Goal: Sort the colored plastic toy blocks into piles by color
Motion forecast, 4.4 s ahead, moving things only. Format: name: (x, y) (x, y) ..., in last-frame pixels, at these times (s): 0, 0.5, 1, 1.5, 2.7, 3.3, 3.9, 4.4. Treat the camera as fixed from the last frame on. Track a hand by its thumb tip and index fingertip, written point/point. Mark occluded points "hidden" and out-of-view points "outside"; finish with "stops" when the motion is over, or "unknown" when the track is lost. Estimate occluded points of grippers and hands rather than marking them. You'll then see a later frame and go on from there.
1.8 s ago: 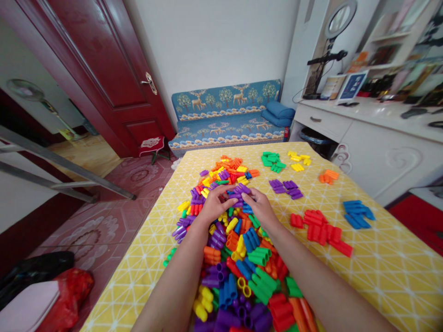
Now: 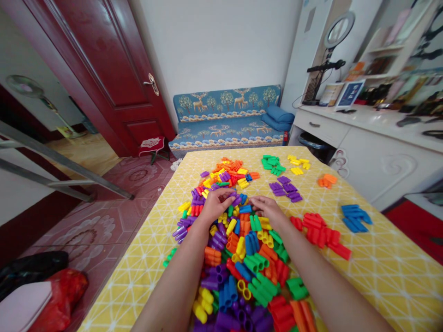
purple plastic block: (236, 199) (240, 198) (262, 191) (270, 180) stops
blue plastic block: (246, 209) (246, 209) (246, 209) (246, 209) (246, 207) (249, 208) (256, 201) (258, 201)
left hand: (236, 197)/(236, 192) (240, 202)/(240, 195) (240, 203)/(241, 197) (239, 207)/(242, 203) (236, 203)/(240, 200) (235, 201)/(235, 196) (233, 204)/(237, 201) (226, 191)/(228, 191)
right hand: (252, 199)/(251, 201) (243, 202)/(241, 195) (264, 191)/(266, 190) (257, 194)/(257, 188) (244, 213)/(236, 203) (242, 211)/(237, 205) (248, 201)/(245, 198) (247, 205)/(248, 196)

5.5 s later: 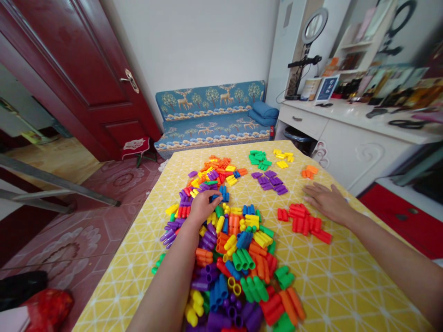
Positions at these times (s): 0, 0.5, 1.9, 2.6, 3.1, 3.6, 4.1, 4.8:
blue plastic block: hidden (248, 209) (235, 195) (251, 185) (308, 192) (318, 193) stops
blue plastic block: hidden (215, 197) (218, 195) (216, 195) (216, 196) (217, 193) (226, 196) (300, 187)
right hand: (305, 197)/(302, 192) (256, 210)/(247, 201) (235, 198)/(235, 198) (250, 186)/(253, 185) (304, 191)/(303, 186) (285, 194)/(281, 187) (231, 209)/(223, 197) (299, 187)/(298, 181)

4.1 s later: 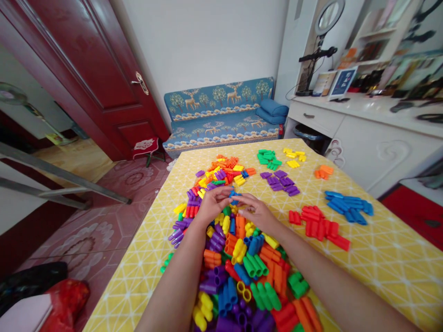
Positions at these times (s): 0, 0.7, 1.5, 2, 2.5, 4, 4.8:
blue plastic block: (235, 197) (313, 188) (322, 194) stops
green plastic block: hidden hidden (248, 216) (237, 191) (233, 195) (241, 196) (243, 196)
left hand: (235, 200)/(234, 190) (232, 200)/(235, 198) (228, 197)/(230, 194) (233, 198)/(232, 190) (229, 200)/(230, 193) (227, 196)/(230, 188) (227, 196)/(229, 190)
right hand: (240, 211)/(232, 197) (313, 188)/(311, 182) (247, 218)/(247, 202) (234, 195)/(234, 182) (231, 203)/(232, 186) (236, 197)/(234, 190) (237, 197)/(234, 192)

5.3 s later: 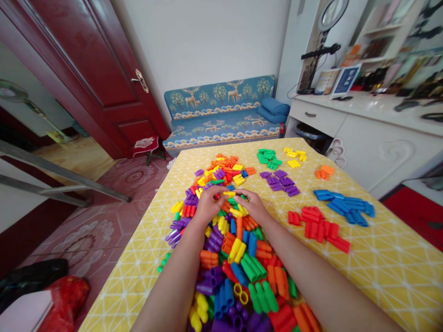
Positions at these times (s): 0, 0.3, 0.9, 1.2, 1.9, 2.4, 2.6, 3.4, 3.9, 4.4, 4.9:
left hand: (226, 196)/(229, 192) (226, 196)/(229, 192) (226, 196)/(229, 192) (226, 196)/(229, 192) (226, 196)/(228, 192) (233, 203)/(233, 190) (234, 205)/(233, 192) (225, 195)/(225, 189) stops
right hand: (235, 197)/(232, 192) (235, 196)/(232, 193) (234, 196)/(232, 193) (234, 196)/(232, 194) (234, 196)/(232, 193) (238, 193)/(237, 184) (235, 197)/(233, 185) (235, 201)/(232, 192) (238, 203)/(231, 190) (235, 203)/(230, 194) (240, 194)/(235, 190)

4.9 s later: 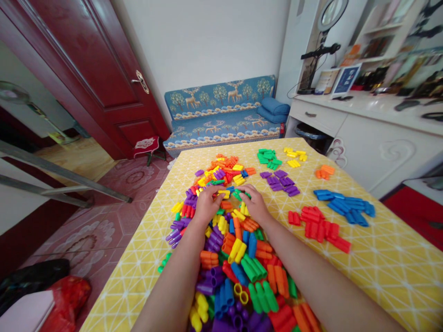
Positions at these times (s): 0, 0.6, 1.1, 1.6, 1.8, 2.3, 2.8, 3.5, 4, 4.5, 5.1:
green plastic block: (243, 195) (257, 182) (283, 164) (276, 167) (274, 167) (268, 168) stops
heap of mixed-color plastic blocks: (230, 249) (230, 249) (230, 249) (230, 249) (230, 249) (230, 249) (230, 249) (223, 223) (218, 226) (219, 225) (220, 217)
left hand: (223, 194)/(226, 190) (223, 196)/(228, 193) (223, 197)/(228, 192) (223, 197)/(228, 193) (223, 197)/(228, 193) (223, 197)/(228, 193) (224, 196)/(227, 192) (222, 190)/(223, 185) (223, 191)/(222, 187) (217, 184)/(217, 179) (214, 185)/(215, 181)
right hand: (240, 195)/(235, 190) (259, 180)/(258, 178) (283, 161)/(286, 163) (270, 166)/(269, 162) (262, 165)/(261, 161) (249, 192)/(246, 187) outside/(292, 282) (232, 193)/(235, 180) (250, 200)/(243, 190) outside (224, 251)/(220, 249)

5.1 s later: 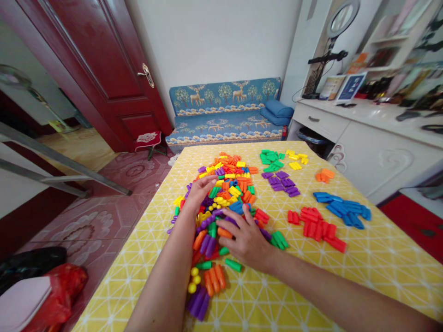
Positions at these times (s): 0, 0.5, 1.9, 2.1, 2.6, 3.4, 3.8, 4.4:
heap of mixed-color plastic blocks: (221, 212) (220, 205) (221, 206) (221, 206) (220, 205) (216, 204) (215, 205) (218, 209)
left hand: (218, 181)/(218, 177) (226, 188)/(225, 179) (218, 184)/(218, 181) (218, 184)/(218, 180) (219, 184)/(218, 181) (217, 182)/(216, 178) (215, 182)/(214, 179) (224, 167)/(225, 170)
right hand: (225, 244)/(221, 242) (225, 192)/(225, 176) (260, 180)/(258, 177) (256, 183)/(256, 178) (254, 172)/(254, 170) (232, 175)/(236, 169) (229, 180)/(231, 173) (244, 200)/(242, 191)

